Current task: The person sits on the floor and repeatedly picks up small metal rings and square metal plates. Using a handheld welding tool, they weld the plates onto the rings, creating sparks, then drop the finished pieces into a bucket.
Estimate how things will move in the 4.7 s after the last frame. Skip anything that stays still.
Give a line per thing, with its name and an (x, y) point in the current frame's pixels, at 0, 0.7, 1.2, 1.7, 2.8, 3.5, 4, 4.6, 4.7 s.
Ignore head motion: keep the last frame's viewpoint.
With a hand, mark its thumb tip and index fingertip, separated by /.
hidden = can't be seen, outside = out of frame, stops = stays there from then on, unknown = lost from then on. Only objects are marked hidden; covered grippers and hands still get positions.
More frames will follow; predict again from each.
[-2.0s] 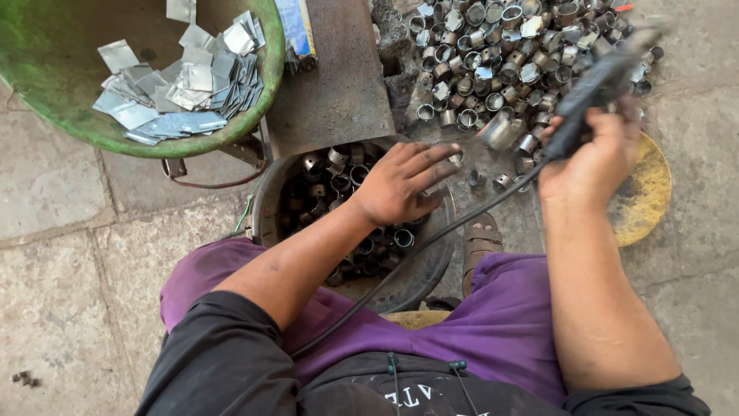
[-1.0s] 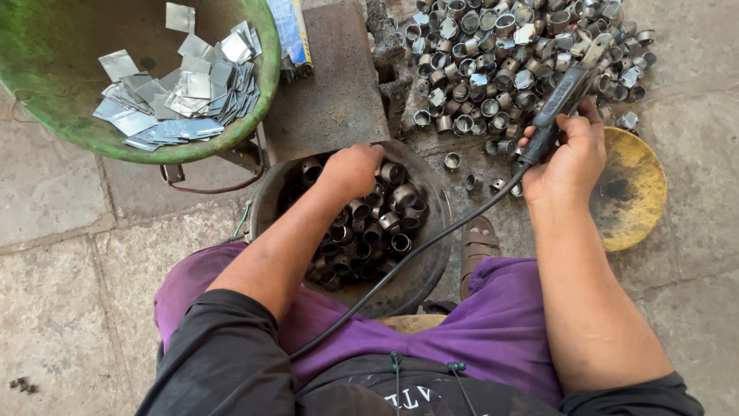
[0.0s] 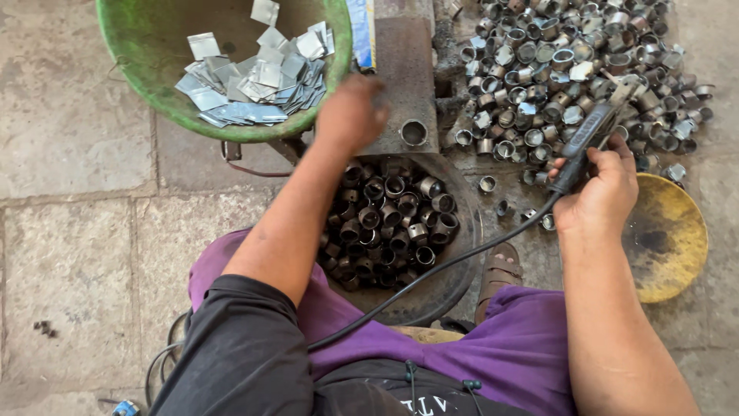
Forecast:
black welding electrode holder: (592, 133) (582, 137) (559, 138) (547, 144) (481, 168) (458, 171) (460, 175) (490, 153) (496, 149)
square metal plate: hidden hidden (381, 96) (412, 134) (414, 129) (414, 128) (418, 128) (425, 128) (426, 129)
left hand: (386, 106)/(377, 88) (299, 79)/(293, 68) (376, 117)/(374, 89) (403, 151)/(410, 114) (408, 146)/(408, 128) (408, 149)/(405, 136) (406, 149)/(402, 131) (401, 115)/(398, 87) (383, 79)/(378, 41)
right hand: (595, 153)/(610, 132) (587, 155)/(598, 132) (568, 155)/(573, 136) (559, 159)/(564, 141) (481, 183)/(489, 162) (464, 189)/(472, 168) (462, 191)/(470, 170) (486, 173)/(497, 150) (491, 170)/(502, 148)

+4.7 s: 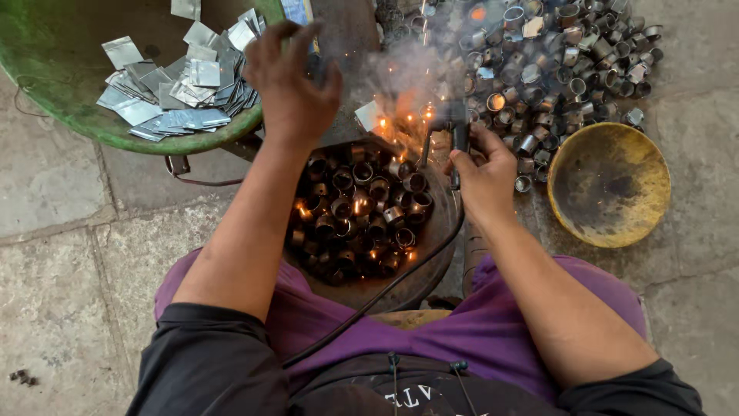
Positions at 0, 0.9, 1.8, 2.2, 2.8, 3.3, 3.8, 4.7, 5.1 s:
black welding electrode holder: (455, 129) (390, 168) (385, 167) (428, 147) (424, 159) (420, 158) (474, 132) (514, 115) (574, 106)
small metal ring: (371, 125) (371, 125) (371, 125) (371, 125) (371, 125) hidden hidden (387, 129) (493, 128)
square metal plate: (369, 116) (369, 116) (369, 116) (369, 116) (369, 116) (369, 116) (369, 116) (391, 125) (497, 131)
left hand: (328, 71)/(316, 31) (293, 35)/outside (294, 36)/outside (297, 38)/outside (303, 40)/(289, 7) (305, 42)/(282, 5) (357, 114)/(356, 58) (383, 146)/(397, 81) (433, 180)/(441, 134)
right hand: (452, 152)/(461, 127) (402, 192)/(400, 167) (398, 195)/(395, 170) (430, 170)/(439, 147) (425, 175)/(432, 159) (422, 175)/(431, 159) (478, 138)/(479, 128) (523, 125)/(521, 118) (593, 109)/(570, 110)

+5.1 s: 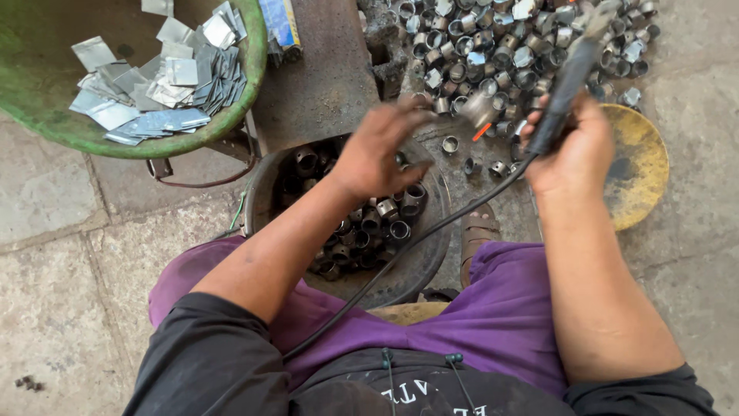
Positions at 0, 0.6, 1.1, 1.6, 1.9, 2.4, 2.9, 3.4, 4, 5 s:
black welding electrode holder: (567, 87) (592, 94) (560, 87) (535, 87) (524, 91) (516, 94) (510, 96) (511, 96) (508, 97) (470, 118)
small metal ring: hidden hidden (384, 152) (366, 111) (358, 107) stops
square metal plate: hidden hidden hidden hidden hidden hidden hidden hidden (228, 69) (357, 106)
left hand: (420, 169)/(427, 121) (355, 198)/(358, 186) (377, 169)/(368, 136) (355, 120)/(356, 94) (348, 113)/(345, 96) (323, 100)/(313, 79) (227, 95)/(211, 91) (202, 72)/(195, 71) (242, 99)/(222, 73) (357, 124)/(346, 103)
right hand: (587, 89)/(563, 91) (612, 96)/(581, 99) (582, 88)/(555, 92) (557, 91)/(533, 94) (544, 93)/(519, 95) (535, 95)/(508, 99) (531, 98)/(505, 100) (532, 99)/(507, 103) (529, 99)/(504, 103) (488, 115)/(478, 110)

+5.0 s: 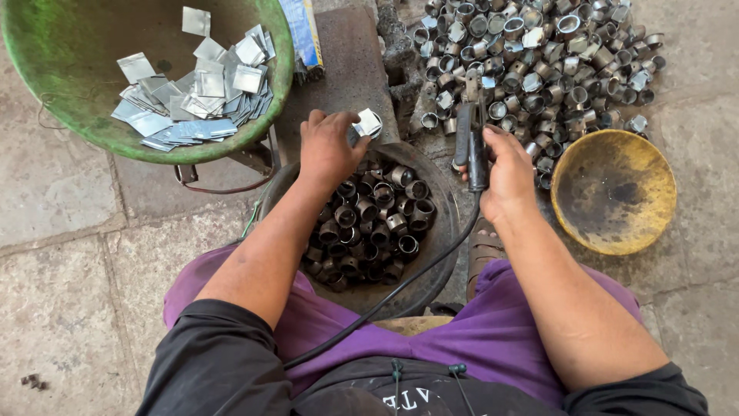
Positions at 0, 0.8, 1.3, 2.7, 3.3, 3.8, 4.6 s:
black welding electrode holder: (473, 135) (447, 141) (425, 157) (424, 158) (383, 165) (382, 165) (377, 158)
left hand: (366, 139)/(356, 120) (366, 141)/(354, 111) (366, 140)/(359, 130) (365, 143)/(358, 120) (298, 66)/(283, 42) (300, 68)/(290, 49) (298, 68)/(284, 42)
right hand: (490, 132)/(481, 128) (443, 151)/(455, 132) (404, 184)/(435, 144) (413, 172)/(428, 150) (398, 194)/(395, 169) (396, 192)/(391, 167) (393, 184)/(390, 159)

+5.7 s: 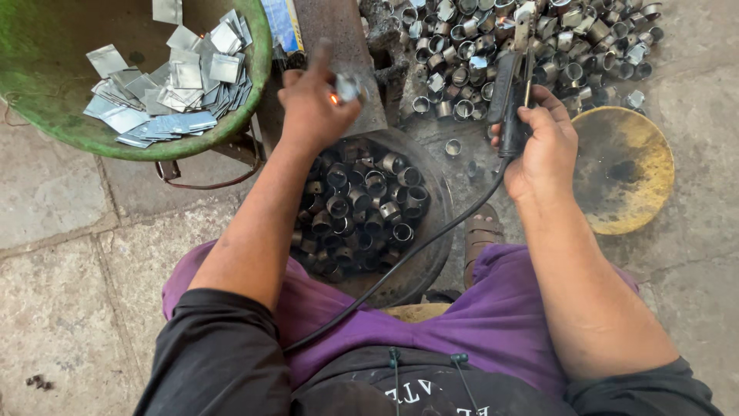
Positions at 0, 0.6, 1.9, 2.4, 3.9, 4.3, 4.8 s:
black welding electrode holder: (514, 92) (557, 80) (534, 83) (521, 84) (515, 89) (512, 91) (506, 97)
square metal plate: (224, 68) (224, 68) (224, 68) (224, 68) (235, 69) (240, 69) (359, 114)
left hand: (356, 109)/(336, 68) (390, 194)/(388, 167) (367, 131)/(363, 88) (337, 105)/(324, 78) (231, 93)/(238, 50) (250, 84)/(245, 56) (363, 129)/(362, 87)
right hand: (527, 110)/(533, 91) (567, 102)/(572, 78) (545, 103)/(551, 84) (533, 105)/(537, 86) (530, 108)/(536, 90) (526, 108)/(532, 91) (521, 112)/(525, 95)

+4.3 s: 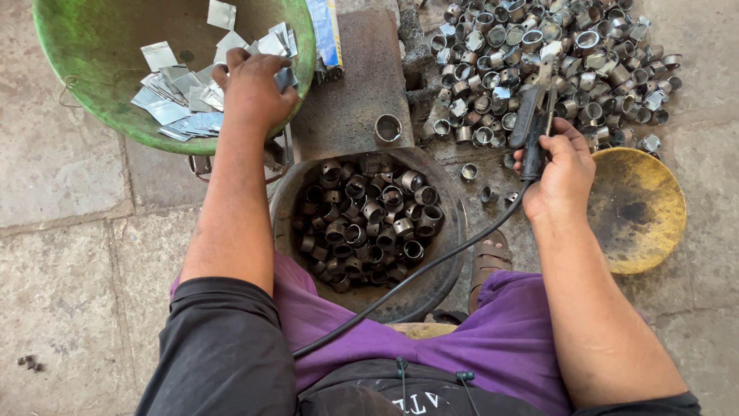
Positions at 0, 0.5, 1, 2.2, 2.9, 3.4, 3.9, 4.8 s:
black welding electrode holder: (535, 120) (529, 126) (522, 125) (438, 163) (436, 162) (452, 144) (405, 168) (400, 169)
square metal plate: (283, 77) (388, 129) (389, 127) (391, 123) hidden hidden (395, 123) hidden
left hand: (288, 92)/(287, 66) (389, 143)/(392, 105) (385, 148)/(379, 101) (391, 141)/(380, 135) (386, 147)/(383, 126) (378, 109)/(373, 74) (343, 65)/(328, 30) (343, 65)/(329, 32)
right hand: (548, 138)/(554, 122) (542, 141)/(548, 125) (536, 141)/(538, 125) (418, 191)/(448, 154) (417, 188)/(442, 152) (449, 165)/(457, 144) (420, 196)/(419, 167) (413, 196)/(412, 168)

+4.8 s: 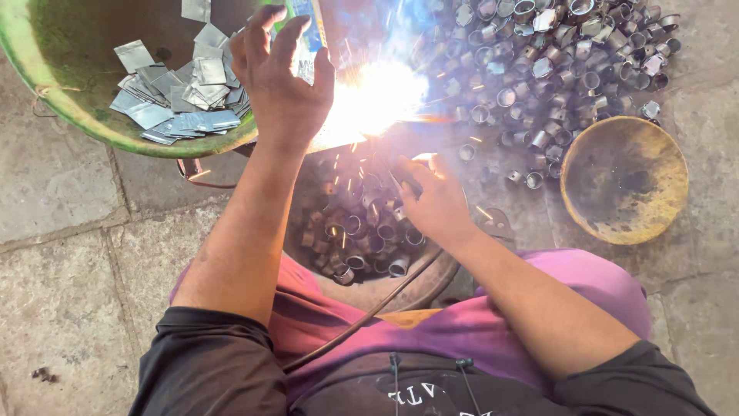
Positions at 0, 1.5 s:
black welding electrode holder: (390, 159) (566, 94)
left hand: (322, 54)/(303, 19) (423, 182)/(446, 135)
right hand: (404, 187)/(402, 158) (583, 116)/(579, 92)

